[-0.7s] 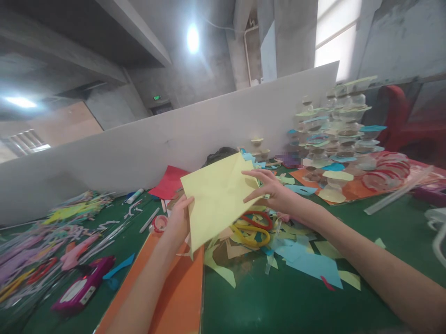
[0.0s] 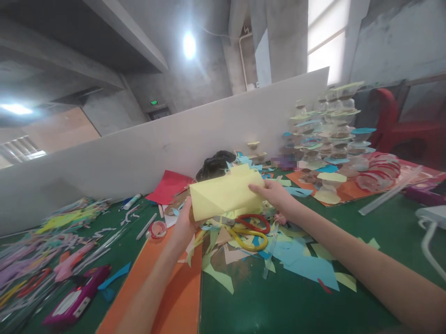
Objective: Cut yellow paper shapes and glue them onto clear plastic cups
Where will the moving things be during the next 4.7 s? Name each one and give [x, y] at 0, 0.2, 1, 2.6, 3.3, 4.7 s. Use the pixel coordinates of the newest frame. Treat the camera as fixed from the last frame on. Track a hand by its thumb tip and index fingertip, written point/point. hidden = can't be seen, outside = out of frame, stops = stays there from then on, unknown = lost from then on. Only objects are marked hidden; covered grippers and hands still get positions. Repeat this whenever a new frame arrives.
yellow paper sheet: [226, 195] [225, 195] [225, 197] [222, 194] [260, 200] [227, 185]
left hand: [193, 195]/[205, 193] [203, 198]/[203, 194] [201, 199]/[202, 207] [196, 198]/[197, 202] [222, 206]/[224, 207] [194, 198]/[197, 199]
right hand: [248, 185]/[249, 190] [247, 185]/[248, 182] [250, 181]/[247, 181] [256, 174]/[247, 179] unknown

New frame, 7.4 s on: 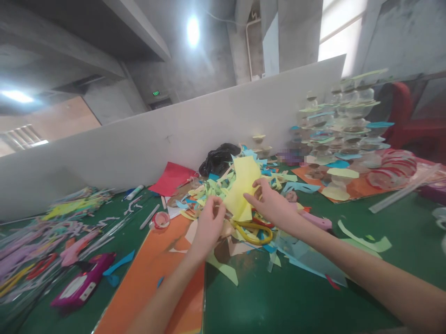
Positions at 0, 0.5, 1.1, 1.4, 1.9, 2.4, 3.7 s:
yellow paper sheet: [241, 193] [235, 188] [203, 185] [190, 182] [174, 173] [171, 175] [172, 186]
scissors with yellow and red handles: [251, 227] [251, 227] [251, 227] [245, 225] [241, 219] [240, 218] [241, 215]
left hand: [224, 202]/[224, 207] [203, 193]/[204, 196] [190, 189]/[190, 188] [177, 190]/[176, 184] [163, 191]/[158, 188] [165, 191]/[160, 185] [167, 194]/[161, 186]
right hand: [246, 195]/[254, 190] [256, 193]/[246, 196] [251, 202]/[252, 202] [249, 225]/[251, 220] [251, 222]/[250, 218] [233, 233]/[249, 225] [234, 226]/[253, 225]

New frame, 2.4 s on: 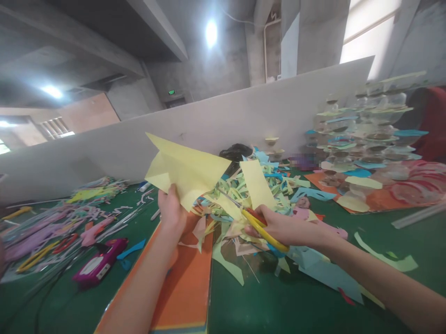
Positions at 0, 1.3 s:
yellow paper sheet: [185, 170] [184, 180]

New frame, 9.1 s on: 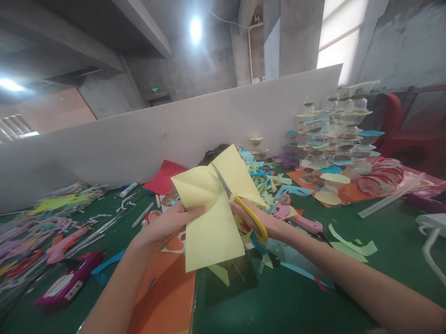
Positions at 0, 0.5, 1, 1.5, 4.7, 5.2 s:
yellow paper sheet: [208, 215] [209, 225] [203, 208] [197, 193] [183, 177] [182, 170]
scissors with yellow and red handles: [238, 200] [240, 199] [236, 210] [276, 178] [254, 182] [243, 196]
right hand: [226, 207]/[238, 214] [226, 207]/[235, 216] [227, 215]/[244, 227] [279, 159]/[275, 207] [252, 168]/[253, 192] unknown

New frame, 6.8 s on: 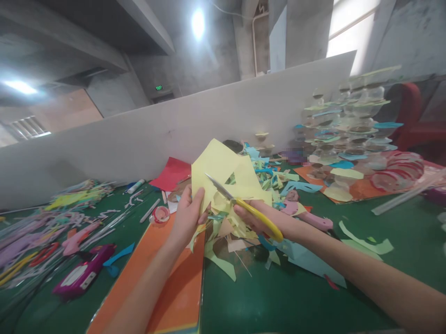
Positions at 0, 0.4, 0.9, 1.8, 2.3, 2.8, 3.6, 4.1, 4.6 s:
yellow paper sheet: [212, 172] [219, 177] [216, 191] [200, 191] [210, 184] [237, 199] [240, 195] [171, 205] [156, 259]
scissors with yellow and red handles: [240, 203] [240, 203] [240, 202] [267, 184] [275, 182] [280, 175] [277, 178] [282, 173] [294, 178]
left hand: [207, 188]/[205, 191] [211, 189]/[210, 192] [219, 194]/[219, 196] [212, 194]/[206, 194] [217, 195]/[218, 195] [238, 202]/[226, 179] [235, 191]/[235, 188] [176, 208]/[171, 196] [168, 227]/[161, 201]
right hand: [229, 214]/[247, 220] [231, 213]/[248, 222] [230, 213]/[246, 221] [267, 163]/[267, 198] [271, 166]/[279, 198] [283, 158]/[279, 188] [280, 159]/[279, 190] [289, 151]/[282, 190] [309, 153]/[304, 208]

